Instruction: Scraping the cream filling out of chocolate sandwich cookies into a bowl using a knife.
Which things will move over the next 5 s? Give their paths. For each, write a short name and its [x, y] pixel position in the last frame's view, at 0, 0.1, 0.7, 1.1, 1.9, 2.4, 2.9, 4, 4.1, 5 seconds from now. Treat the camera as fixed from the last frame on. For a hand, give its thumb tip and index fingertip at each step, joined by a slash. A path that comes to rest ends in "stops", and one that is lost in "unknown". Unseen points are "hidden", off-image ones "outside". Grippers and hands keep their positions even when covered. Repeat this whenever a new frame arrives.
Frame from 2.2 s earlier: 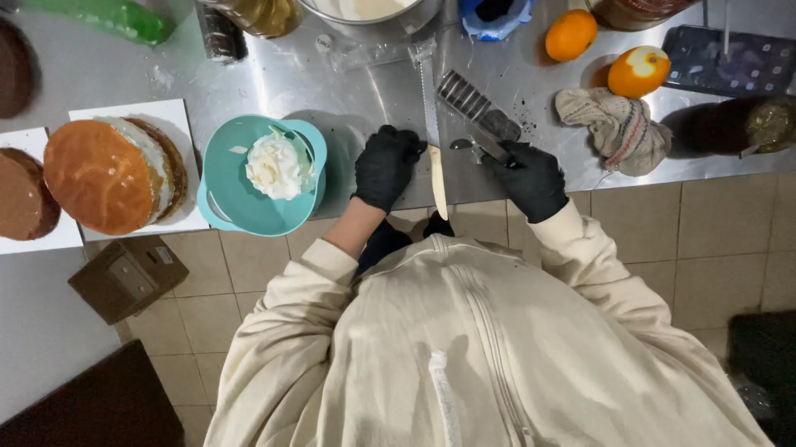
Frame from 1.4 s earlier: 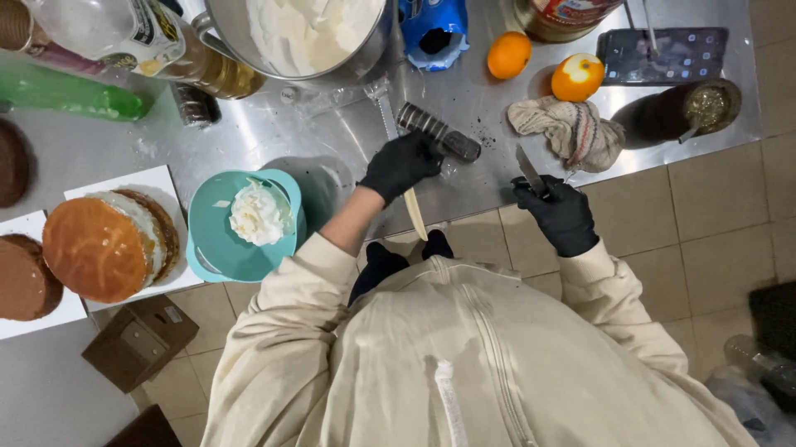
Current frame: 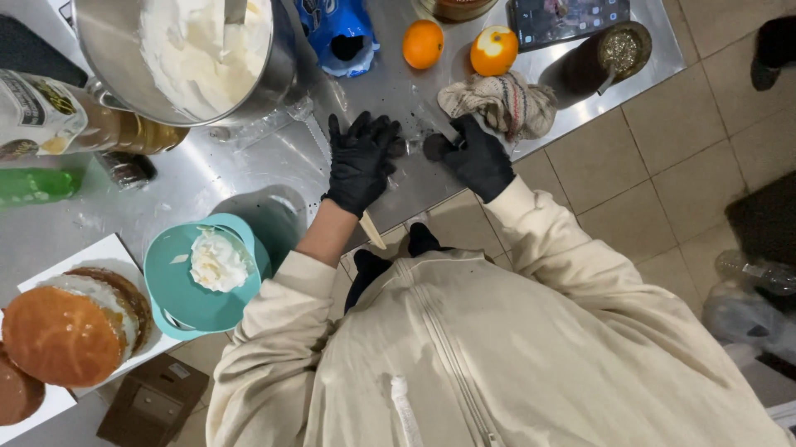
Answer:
small dark-handled knife: [444, 125] [454, 129] [369, 159] [326, 218] [330, 188] [327, 183] [269, 233] [215, 263] [221, 274] [239, 247]
clear plastic sleeve of sandwich cookies: [379, 145] [366, 143] [359, 159] stops
chocolate sandwich cookie: [435, 147] [440, 146] [361, 181] [343, 215] [333, 215] [326, 217] [265, 241] [244, 259] [246, 258] [186, 301]
left hand: [395, 162]/[398, 122] [407, 174]/[404, 121] [365, 199]/[356, 163] [340, 225]/[333, 197] [314, 232]/[317, 203] [314, 229]/[321, 213] [264, 255]/[253, 235] [247, 278]/[237, 262] [248, 279]/[241, 266] [179, 316]/[181, 295]
right hand: [439, 151]/[453, 121] [444, 151]/[456, 122] [372, 203]/[370, 151] [336, 244]/[311, 207] [342, 236]/[323, 202] [333, 238]/[311, 200] [288, 242]/[286, 243] [248, 279]/[254, 266] [249, 282]/[252, 270] [260, 254]/[289, 253]

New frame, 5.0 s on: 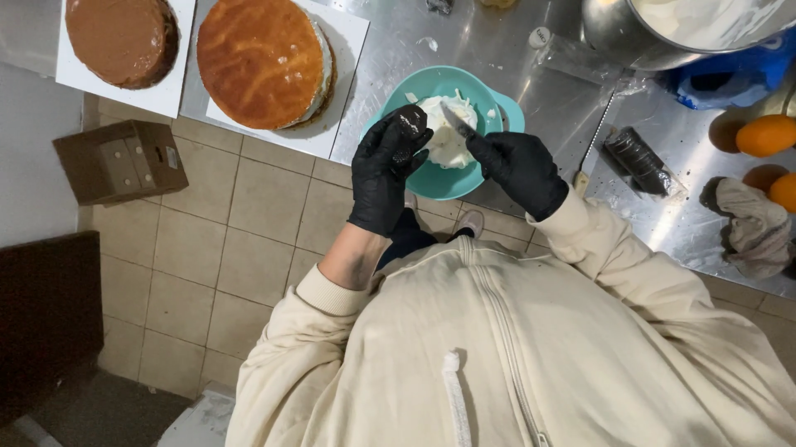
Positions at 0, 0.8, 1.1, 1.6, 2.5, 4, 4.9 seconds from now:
small dark-handled knife: [459, 124] [563, 147] [687, 116] [699, 171] [644, 174] [669, 172] [525, 145]
chocolate sandwich cookie: [409, 122] [530, 171] [668, 136] hidden hidden hidden hidden
chocolate sandwich cookie: hidden hidden hidden hidden [619, 189] [624, 181] [520, 161]
left hand: [397, 128]/[404, 113] [517, 131]/[539, 119] [527, 137]/[545, 134] [572, 170]/[578, 159] [614, 178]/[625, 168] [620, 204]/[658, 162] [515, 168]/[525, 151]
right hand: [475, 146]/[481, 167] [531, 167]/[551, 159] [644, 149]/[678, 147] [668, 184]/[682, 186] [615, 189]/[623, 192] [620, 195]/[639, 189] [510, 175]/[525, 137]

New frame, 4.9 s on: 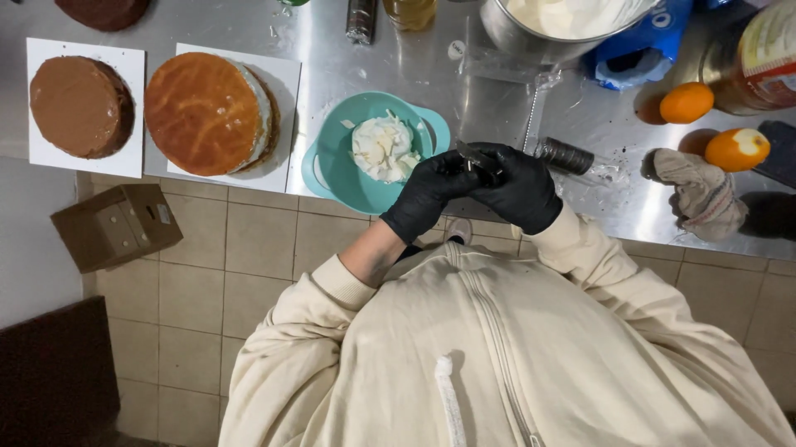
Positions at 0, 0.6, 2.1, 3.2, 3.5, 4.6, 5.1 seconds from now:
small dark-handled knife: [473, 155] [477, 158] [630, 83] [432, 153] [428, 159] [432, 125] [590, 130]
chocolate sandwich cookie: [473, 170] [477, 169] [471, 174] [404, 157] [407, 155] [397, 140] hidden
left hand: [470, 177]/[477, 160] [470, 176]/[480, 155] [471, 160]/[490, 148] [389, 155]/[399, 126] [391, 149]/[404, 122] [384, 136]/[382, 109] [480, 147]/[479, 114]
right hand: [464, 186]/[470, 148] [465, 185]/[474, 147] [643, 114]/[652, 83] [446, 179]/[442, 185] [436, 185]/[432, 184] [447, 151]/[440, 139] [573, 152]/[585, 155]

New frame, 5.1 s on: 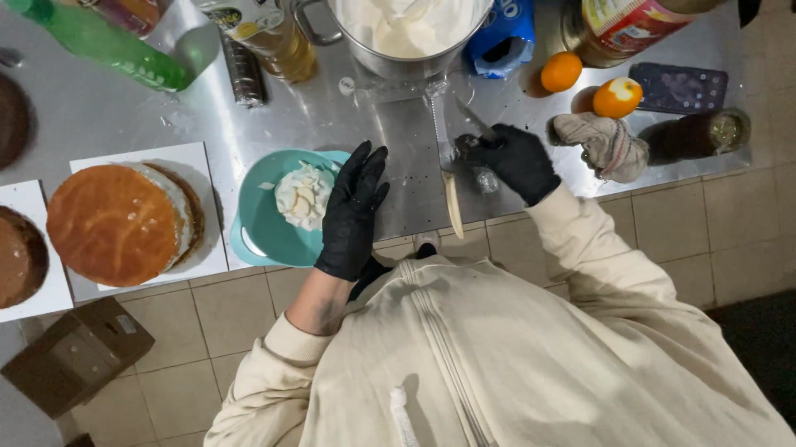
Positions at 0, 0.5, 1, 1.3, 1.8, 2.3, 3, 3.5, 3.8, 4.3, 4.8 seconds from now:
small dark-handled knife: [478, 123] [536, 107] [563, 135] [549, 145] [543, 139] [514, 144] [524, 145] [535, 135] [472, 152] [362, 179] [342, 192]
clear plastic sleeve of sandwich cookies: [470, 154] [476, 146] [488, 148] [507, 147] [503, 147] [488, 154] [485, 148] [468, 126] stops
chocolate sandwich cookie: hidden hidden hidden hidden hidden hidden [505, 167] [499, 155] [452, 164] [360, 187] [341, 195]
left hand: [373, 178]/[365, 145] [439, 178]/[440, 159] [477, 152]/[489, 136] [491, 148]/[500, 131] [467, 160]/[493, 130] [464, 171]/[478, 142] [467, 157]/[484, 133] [511, 175]/[514, 135] [453, 178]/[446, 150] [368, 194]/[355, 167] [341, 195]/[336, 176]
right hand: [470, 148]/[482, 146] [528, 125]/[534, 118] [545, 156]/[536, 149] [543, 150]/[525, 148] [525, 153]/[515, 146] [495, 171]/[503, 154] [510, 170]/[521, 163] [511, 167]/[515, 149] [456, 188]/[464, 144] [368, 206]/[347, 169] [351, 204]/[327, 182]

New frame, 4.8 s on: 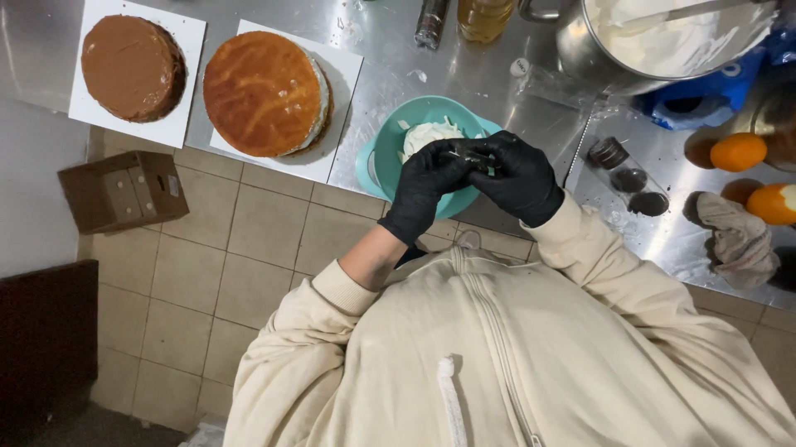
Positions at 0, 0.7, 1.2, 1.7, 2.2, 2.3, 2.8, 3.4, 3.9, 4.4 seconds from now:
small dark-handled knife: [470, 159] [497, 135] [512, 135] [665, 144] [627, 160] [548, 164] [474, 160] [459, 176] [481, 149] [467, 155]
chocolate sandwich cookie: [463, 161] [447, 160] [447, 164] [447, 167] [453, 163] [457, 160] [448, 161] [451, 156] [434, 164] [443, 166]
left hand: [460, 162]/[461, 143] [446, 151]/[458, 130] [446, 165]/[461, 135] [445, 156]/[461, 135] [448, 152]/[461, 126] [453, 152]/[465, 125] [438, 155]/[454, 127] [436, 151]/[446, 121] [416, 144]/[432, 121] [421, 152]/[439, 136]
right hand: [469, 175]/[464, 143] [484, 155]/[494, 134] [498, 157]/[496, 138] [659, 164]/[667, 160] [625, 167]/[625, 155] [565, 179]/[556, 170] [497, 189]/[485, 159] [472, 197]/[467, 183] [502, 176]/[495, 154] [494, 180]/[483, 157]

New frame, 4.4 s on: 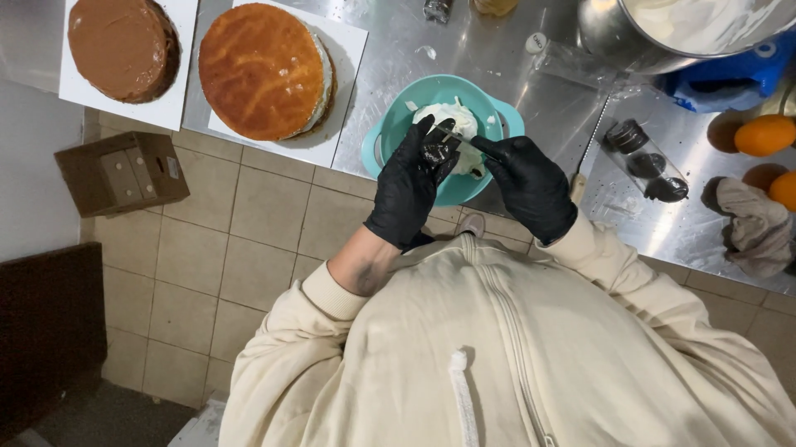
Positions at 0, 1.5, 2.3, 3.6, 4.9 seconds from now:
small dark-handled knife: [461, 138] [519, 170] [664, 174] [626, 169] [626, 169]
left hand: [413, 134]/[433, 118] [424, 122]/[458, 112] [441, 104]/[465, 94] [506, 80]/[518, 72] [458, 106]/[475, 92]
right hand: [489, 164]/[477, 140] [523, 179]/[528, 162] [671, 193]/[687, 180] [780, 225]/outside [720, 316]/outside

